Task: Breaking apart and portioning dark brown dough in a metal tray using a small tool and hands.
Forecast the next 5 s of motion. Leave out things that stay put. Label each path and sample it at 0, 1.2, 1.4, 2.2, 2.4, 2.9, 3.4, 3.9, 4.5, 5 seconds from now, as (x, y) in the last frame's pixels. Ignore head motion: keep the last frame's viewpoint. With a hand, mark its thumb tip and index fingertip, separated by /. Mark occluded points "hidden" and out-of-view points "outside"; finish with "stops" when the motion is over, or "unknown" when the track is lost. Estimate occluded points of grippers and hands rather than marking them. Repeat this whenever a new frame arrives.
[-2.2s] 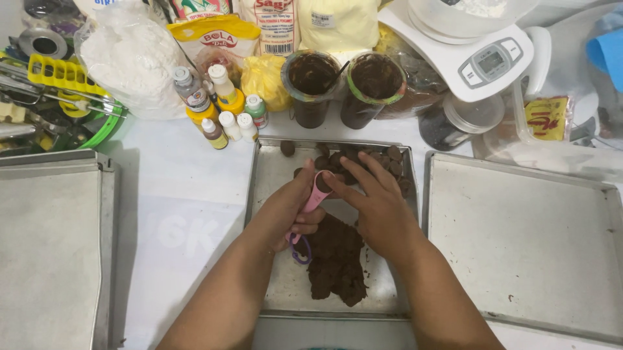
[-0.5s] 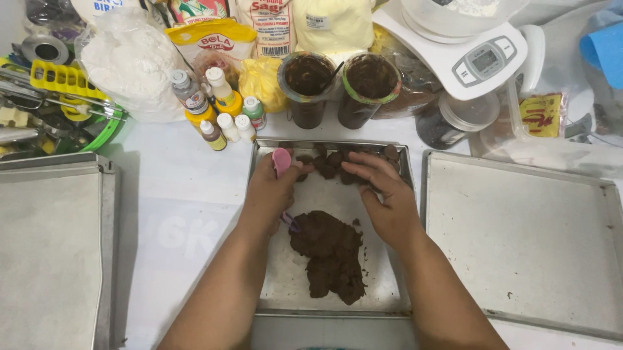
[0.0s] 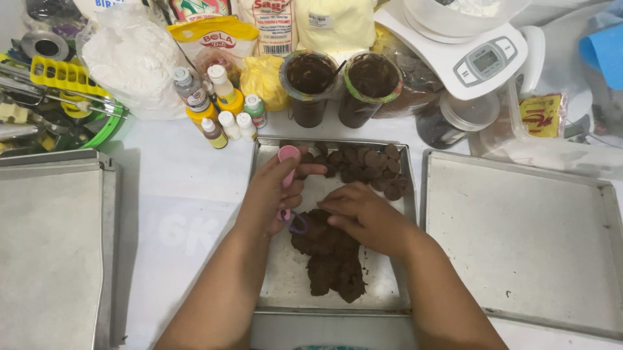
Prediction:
pink measuring spoon with purple ring: (288, 173) (296, 180) (295, 179) (312, 192) (317, 201) (314, 202) (302, 183) stops
small brown dough portion: hidden (335, 210) (338, 205) (348, 181) (335, 184) (326, 187) (311, 164) stops
left hand: (300, 155)/(308, 150) (309, 161)/(324, 159) (306, 158)/(323, 158) (317, 159)/(332, 184) (326, 166)/(342, 197) (323, 165)/(339, 199) (304, 146)/(318, 173) stops
right hand: (328, 217)/(320, 208) (333, 210)/(330, 205) (333, 213)/(320, 210) (349, 183)/(357, 165) (347, 181)/(336, 175) (337, 187)/(326, 179) (346, 201)/(322, 204) (356, 215)/(340, 221) (353, 208)/(329, 207) (378, 205)/(359, 211)

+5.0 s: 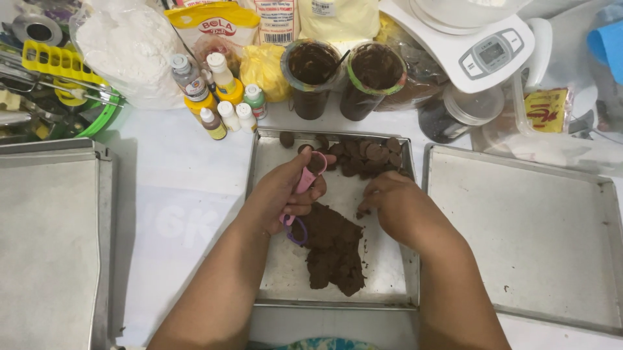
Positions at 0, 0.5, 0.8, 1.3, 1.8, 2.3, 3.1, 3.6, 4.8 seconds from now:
pink measuring spoon with purple ring: (305, 180) (306, 180) (304, 179) (308, 187) (311, 190) (312, 191) (319, 201) (304, 184) (303, 181)
small brown dough portion: (315, 162) (317, 161) (314, 162) (320, 169) (324, 171) (323, 174) (335, 186) (313, 161) (309, 162)
left hand: (310, 142)/(323, 171) (311, 141)/(326, 171) (308, 141)/(321, 174) (315, 148)/(328, 176) (318, 149)/(332, 182) (315, 147)/(332, 183) (328, 158)/(339, 200) (311, 156)/(325, 168) (325, 161)/(324, 178)
right hand: (382, 202)/(363, 208) (354, 208)/(330, 202) (350, 203)/(335, 207) (369, 175)/(338, 163) (356, 183)/(323, 174) (358, 182)/(328, 173) (342, 185)/(337, 180) (330, 230)/(327, 232) (334, 229)/(317, 231)

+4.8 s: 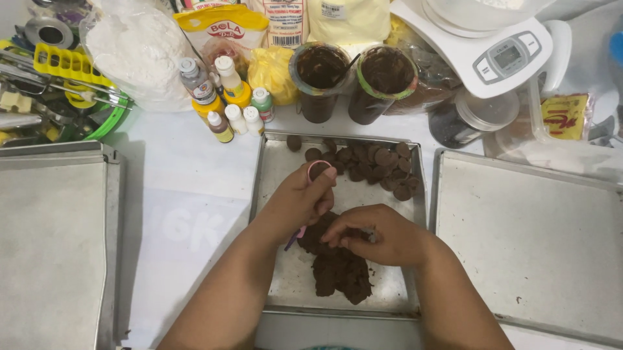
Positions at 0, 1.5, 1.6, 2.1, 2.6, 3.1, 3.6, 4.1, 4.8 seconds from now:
pink measuring spoon with purple ring: (311, 190) (315, 193) (316, 194) (320, 198) (318, 200) (320, 203) (320, 195) (292, 175) (285, 169)
small brown dough portion: (318, 170) (321, 172) (322, 173) (328, 179) (326, 181) (321, 177) (316, 173) (310, 169) (316, 175)
left hand: (335, 169)/(333, 187) (310, 148)/(344, 176) (310, 149)/(345, 178) (316, 162)/(343, 201) (317, 162)/(343, 200) (325, 165)/(345, 198) (327, 158)/(343, 172) (311, 150)/(309, 150) (293, 141)/(296, 133)
right hand: (343, 239)/(326, 241) (335, 242)/(332, 239) (338, 241)/(336, 234) (362, 189)/(337, 169) (363, 198)/(332, 176) (363, 207)/(331, 178) (359, 204)/(343, 171) (366, 191)/(351, 166) (360, 211)/(334, 208)

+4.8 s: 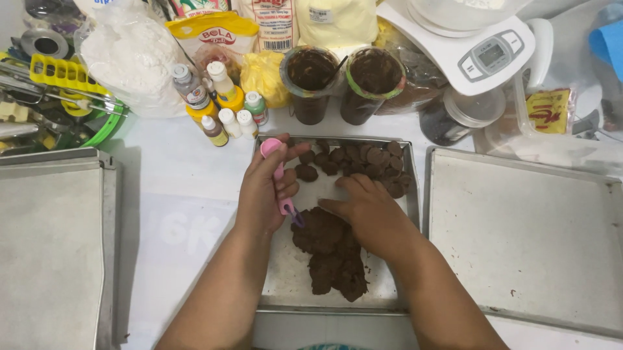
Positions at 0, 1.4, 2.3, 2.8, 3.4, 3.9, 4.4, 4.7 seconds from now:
pink measuring spoon with purple ring: (278, 170) (293, 179) (293, 178) (294, 184) (318, 206) (318, 208) (315, 203) (320, 207)
small brown dough portion: hidden (331, 215) (344, 199) (345, 202) (336, 194) (328, 190) (326, 185) (330, 189)
left hand: (285, 143)/(289, 135) (290, 145)/(314, 142) (293, 146)/(314, 142) (296, 149)/(316, 147) (324, 169)/(342, 190) (316, 159)/(346, 192) (310, 151)/(349, 178) (316, 161)/(345, 189)
right hand: (355, 210)/(328, 208) (333, 215)/(325, 212) (347, 198)/(343, 194) (346, 202)/(343, 198) (337, 200)/(334, 172) (332, 211)/(332, 191) (354, 200)/(340, 175) (345, 207)/(334, 184)

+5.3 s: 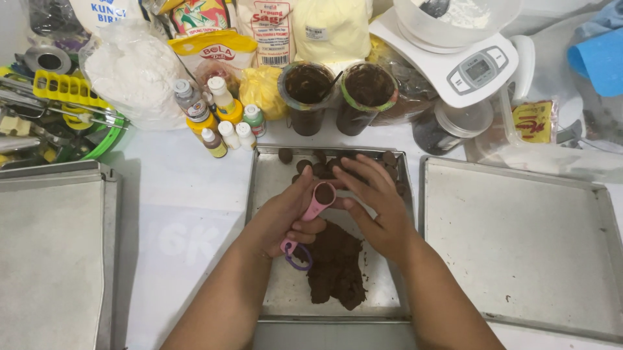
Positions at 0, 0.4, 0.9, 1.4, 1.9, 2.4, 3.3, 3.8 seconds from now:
pink measuring spoon with purple ring: (312, 210) (312, 210) (311, 208) (311, 208) (309, 207) (310, 206) (296, 187) (279, 179)
small brown dough portion: (324, 193) (323, 193) (322, 190) (320, 191) (319, 189) (319, 189) (310, 184) (306, 182)
left hand: (310, 163)/(348, 185) (311, 163)/(339, 189) (312, 156)/(329, 192) (307, 164)/(339, 189) (305, 160)/(337, 185) (305, 157)/(345, 177) (315, 169)/(304, 155) (296, 166)/(291, 156)
right hand: (348, 198)/(334, 172) (344, 201)/(322, 190) (354, 197)/(318, 197) (356, 198)/(321, 184) (355, 197)/(323, 184) (357, 197)/(320, 184) (355, 204)/(339, 167) (352, 195)/(335, 176)

